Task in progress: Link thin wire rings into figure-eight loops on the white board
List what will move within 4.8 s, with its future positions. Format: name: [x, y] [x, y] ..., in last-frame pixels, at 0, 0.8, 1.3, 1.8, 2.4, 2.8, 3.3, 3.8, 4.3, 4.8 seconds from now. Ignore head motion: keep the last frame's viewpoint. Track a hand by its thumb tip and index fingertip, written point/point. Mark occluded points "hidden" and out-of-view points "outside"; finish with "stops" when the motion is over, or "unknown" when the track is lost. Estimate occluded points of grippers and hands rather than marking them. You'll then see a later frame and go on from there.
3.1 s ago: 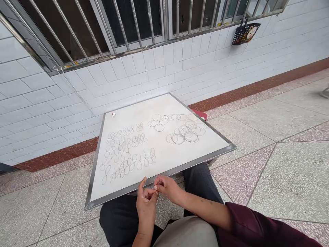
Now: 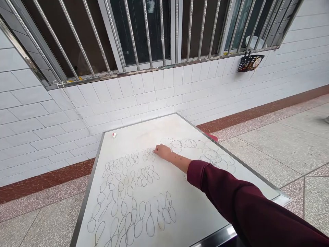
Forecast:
small twisted wire loop: [154, 152] [156, 154] [153, 214] [157, 234] outside outside outside outside stops
right hand: [155, 153]/[156, 151] [158, 153]/[158, 154] [156, 216]/[156, 217] [160, 234]/[162, 237] outside outside outside outside outside outside

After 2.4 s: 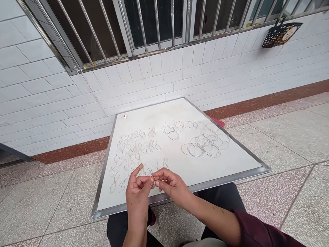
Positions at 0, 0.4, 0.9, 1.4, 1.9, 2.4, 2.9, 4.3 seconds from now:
small twisted wire loop: [153, 180] [156, 180] [157, 181] [156, 179] [157, 180] [158, 182] [161, 183] [163, 186]
left hand: [152, 176]/[142, 165] [154, 176]/[144, 165] [156, 177]/[146, 167] [155, 177]/[143, 166] [156, 177]/[145, 166] [157, 180]/[151, 167] [160, 179]/[153, 168] [165, 183]/[160, 172]
right hand: [155, 182]/[153, 178] [157, 183]/[156, 178] [158, 183]/[157, 181] [159, 182]/[157, 179] [161, 183]/[157, 181] [162, 187]/[159, 182] [164, 186]/[161, 184] [169, 190]/[165, 191]

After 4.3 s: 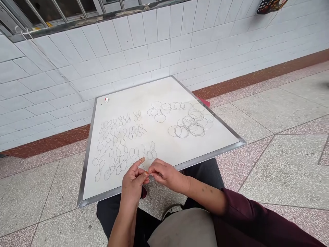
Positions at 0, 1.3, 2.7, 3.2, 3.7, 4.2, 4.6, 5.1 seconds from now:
small twisted wire loop: [148, 173] [150, 172] [150, 173] [152, 174] [153, 175] stops
left hand: [149, 170]/[145, 159] [149, 170]/[140, 160] [149, 169]/[141, 160] [155, 175]/[145, 161] [154, 174]/[147, 164] [155, 175]/[148, 164] [154, 175]/[147, 165] [153, 178]/[148, 167]

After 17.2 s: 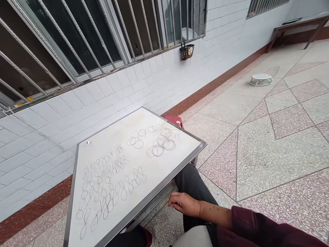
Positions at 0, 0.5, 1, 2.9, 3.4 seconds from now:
round thin wire ring: [138, 144] [138, 144] [138, 144] [138, 146] [128, 173]
right hand: [173, 205]/[169, 207] [176, 208]/[173, 210] [174, 217]/[172, 219] [142, 145]/[142, 146] [135, 167]/[139, 169]

